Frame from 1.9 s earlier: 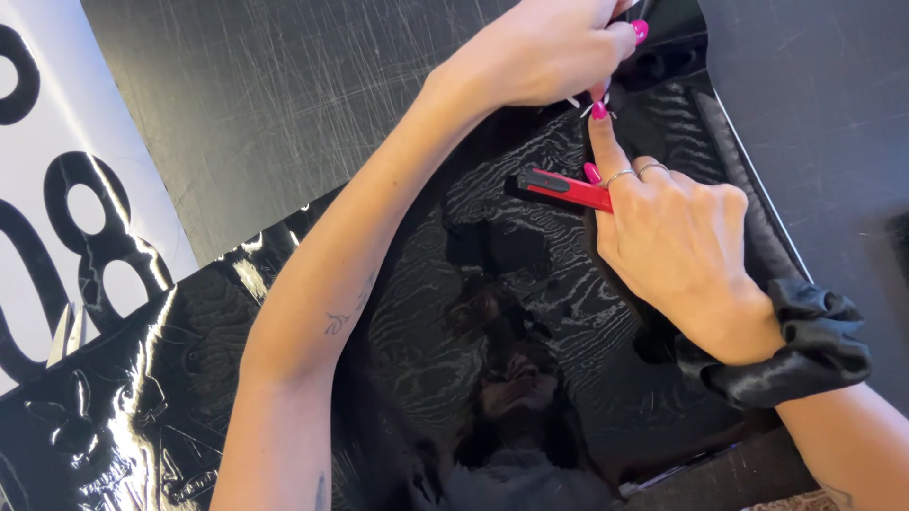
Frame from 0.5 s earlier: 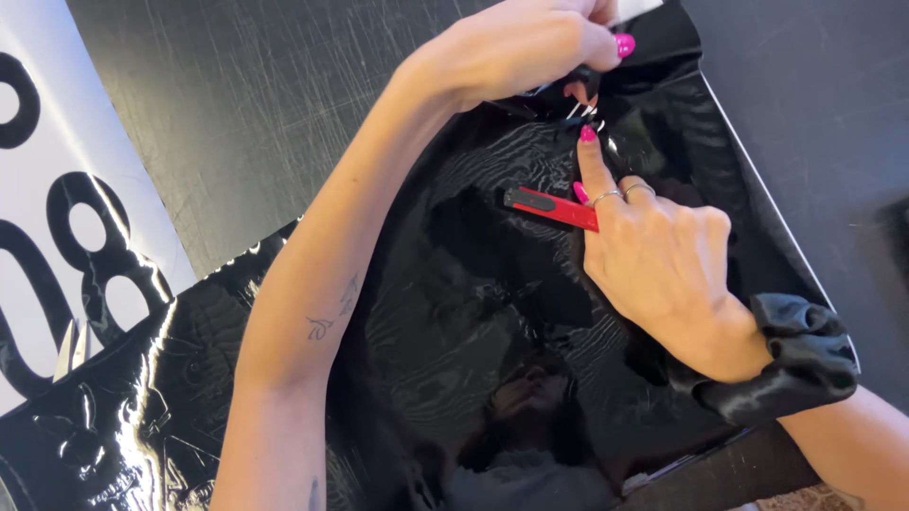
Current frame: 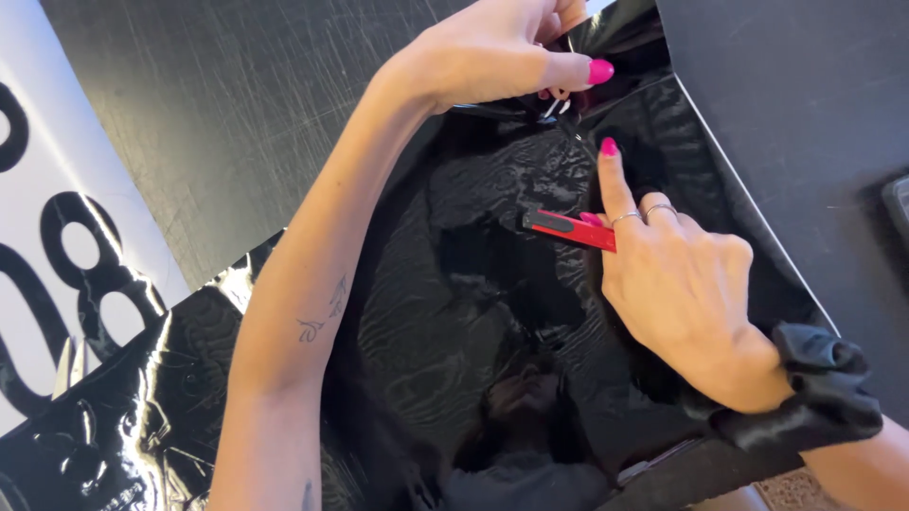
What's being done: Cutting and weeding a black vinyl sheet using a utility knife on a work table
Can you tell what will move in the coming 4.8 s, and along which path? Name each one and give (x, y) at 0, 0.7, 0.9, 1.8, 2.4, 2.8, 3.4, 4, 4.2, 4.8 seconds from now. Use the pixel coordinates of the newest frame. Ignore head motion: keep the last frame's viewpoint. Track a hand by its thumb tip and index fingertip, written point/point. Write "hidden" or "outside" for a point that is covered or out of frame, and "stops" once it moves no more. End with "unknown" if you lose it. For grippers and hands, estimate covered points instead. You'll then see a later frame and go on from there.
red utility knife: (596, 236) (603, 225) (601, 225) (600, 226) (605, 227) (796, 214) (674, 249) (666, 245) stops
left hand: (605, 75)/(545, 54) (616, 67)/(556, 49) (617, 65)/(556, 56) (620, 57)/(552, 48) (622, 61)/(560, 40) (628, 53)/(559, 37) (623, 48)/(553, 38) (624, 49)/(556, 36) (624, 49)/(566, 36) (619, 44)/(568, 33)
right hand: (613, 226)/(608, 143) (614, 223)/(600, 141) (618, 225)/(598, 143) (617, 226)/(588, 149) (630, 228)/(597, 145) (844, 217)/(739, 169) (629, 200)/(625, 199) (626, 197)/(622, 196) (624, 197)/(619, 196) (629, 198)/(628, 197)

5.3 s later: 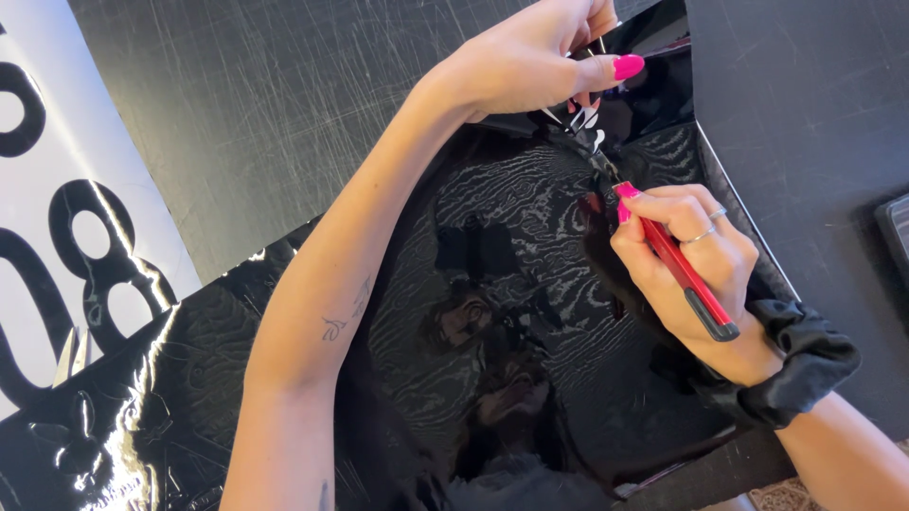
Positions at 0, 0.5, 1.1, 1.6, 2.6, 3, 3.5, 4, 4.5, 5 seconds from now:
red utility knife: (669, 253) (662, 247) (748, 251) (615, 285) (610, 252) (619, 255) (615, 253) (617, 258) (662, 267) (805, 265)
glossy black vinyl sheet: (443, 343) (445, 344) (446, 346) (450, 351) (477, 356) (466, 365) (471, 367) (459, 369) (459, 364) (459, 358)
left hand: (637, 62)/(583, 52) (637, 65)/(592, 53) (636, 64)/(590, 53) (637, 77)/(591, 46) (656, 108)/(625, 63) (646, 112)/(622, 73) (657, 138)/(624, 88) (614, 136)/(621, 64) (604, 141)/(616, 71) (621, 143)/(617, 69)
right hand: (634, 210)/(634, 206) (631, 201)/(623, 197) (717, 200)/(727, 175) (649, 239)/(612, 190) (587, 213)/(608, 163) (598, 215)/(623, 164) (593, 218)/(620, 164) (588, 223)/(616, 172) (638, 235)/(653, 177) (809, 214)/(723, 210)

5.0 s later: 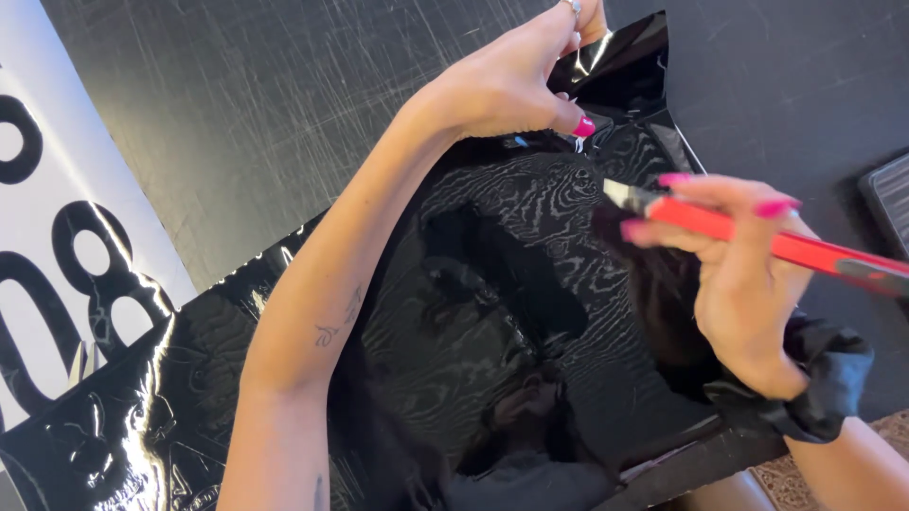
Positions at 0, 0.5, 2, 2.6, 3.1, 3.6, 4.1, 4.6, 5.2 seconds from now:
red utility knife: (767, 241) (719, 222) (698, 230) (698, 235) (697, 235) (686, 237) (765, 247) (763, 317) (721, 213)
left hand: (584, 131)/(571, 59) (584, 130)/(576, 66) (586, 127)/(571, 64) (579, 120)/(575, 61) (577, 120)/(579, 63) (580, 119)/(589, 47) (579, 125)/(582, 60) stops
right hand: (765, 190)/(688, 191) (648, 194)/(654, 178) (638, 201)/(631, 193) (635, 206)/(628, 198) (638, 207)/(629, 199) (633, 209)/(623, 201) (711, 197)/(701, 176) (757, 264)/(738, 191) (662, 184)/(673, 183)

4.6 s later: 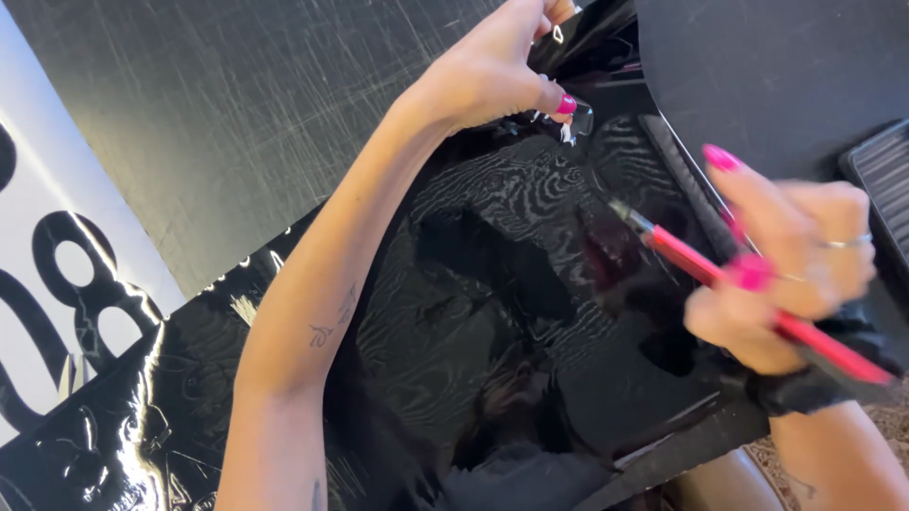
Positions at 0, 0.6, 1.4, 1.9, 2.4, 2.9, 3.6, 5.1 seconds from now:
red utility knife: (746, 295) (702, 195) (701, 196) (709, 191) (734, 177) (737, 170) (609, 192) (605, 195)
glossy black vinyl sheet: (426, 349) (425, 347) (425, 347) (427, 344) (428, 345) (428, 344) (408, 351) (368, 341)
left hand: (562, 112)/(559, 53) (560, 109)/(557, 49) (562, 117)/(555, 49) (567, 116)/(557, 44) (566, 117)/(559, 48) (569, 120)/(558, 40) (561, 75)/(565, 46) (436, 100)/(428, 29)
right hand: (738, 244)/(718, 173) (644, 169)/(654, 167) (649, 169)/(655, 163) (657, 161)/(665, 155) (676, 145)/(690, 142) (686, 141)/(702, 136) (562, 212)/(574, 187) (555, 195)/(574, 127)

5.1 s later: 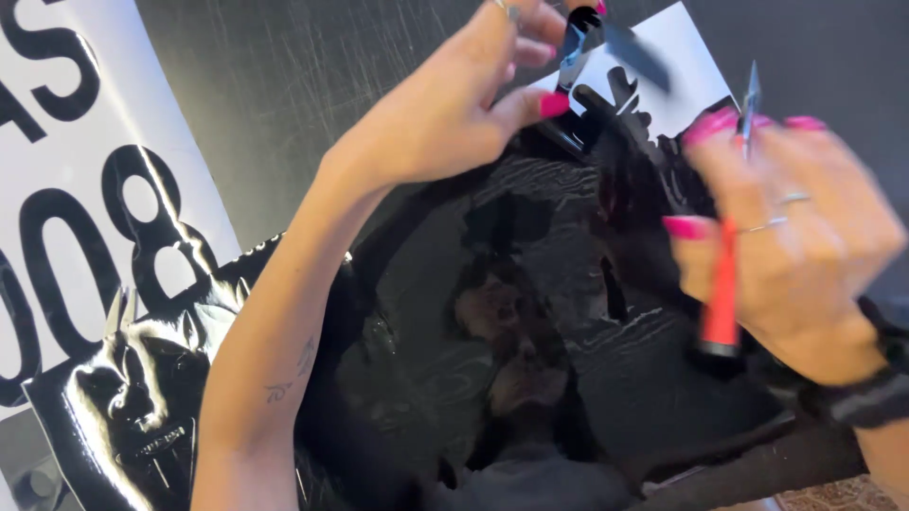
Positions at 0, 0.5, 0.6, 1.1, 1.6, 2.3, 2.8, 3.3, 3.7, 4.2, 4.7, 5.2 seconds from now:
red utility knife: (731, 220) (542, 266) (537, 250) (536, 250) (539, 246) (529, 259) (528, 261) (539, 250) (532, 252) outside outside outside
glossy black vinyl sheet: (440, 334) (436, 336) (432, 335) (425, 333) (429, 326) (429, 331) (414, 342) (413, 341) (415, 335) (431, 337) (433, 336) (438, 330)
left hand: (554, 94)/(565, 17) (503, 107)/outside (493, 103)/outside (494, 105)/outside (488, 109)/outside (484, 99)/outside (501, 86)/(527, 39) (489, 93)/(528, 48) (497, 89)/(529, 52) (523, 92)/outside (554, 106)/outside (558, 109)/outside
right hand: (677, 213)/(704, 142) (519, 222)/(517, 170) (515, 212)/(512, 154) (508, 218)/(505, 156) (512, 219)/(510, 152) (504, 224)/(508, 166) (505, 223)/(507, 161) (511, 220)/(513, 147) (508, 220)/(512, 147) (707, 30)/(704, 33) (635, 49)/(671, 27) (644, 62)/(648, 42)

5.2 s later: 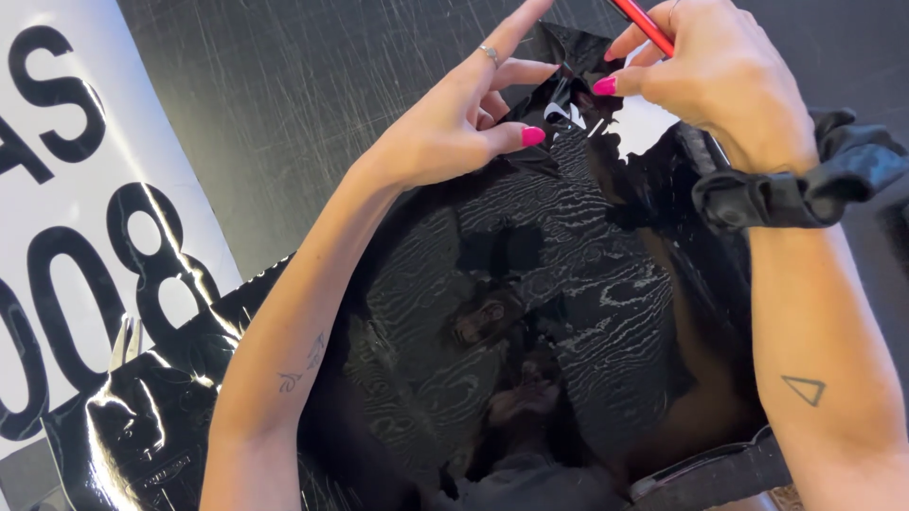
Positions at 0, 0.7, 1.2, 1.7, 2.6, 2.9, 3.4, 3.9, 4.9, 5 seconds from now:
red utility knife: (642, 23) (615, 25) (623, 10) (629, 16) (613, 203) (615, 201) (613, 202) (608, 205) (613, 198) (614, 197)
glossy black vinyl sheet: (433, 343) (430, 344) (427, 341) (428, 342) (449, 333) stops
left hand: (534, 133)/outside (523, 134)/outside (528, 126)/outside (534, 154)/(562, 28) (564, 84)/(550, 34) (573, 79)/outside (578, 69)/outside (573, 75)/(547, 1) (564, 80)/(547, 13) (568, 79)/(546, 9)
right hand: (611, 85)/(614, 67) (540, 19)/(607, 68) (592, 44)/(602, 81) (617, 58)/(622, 92) (612, 189)/(588, 126) (614, 190)/(588, 123) (610, 189)/(584, 121) (613, 194)/(587, 127) (590, 180)/(590, 120) (593, 176)/(589, 121)

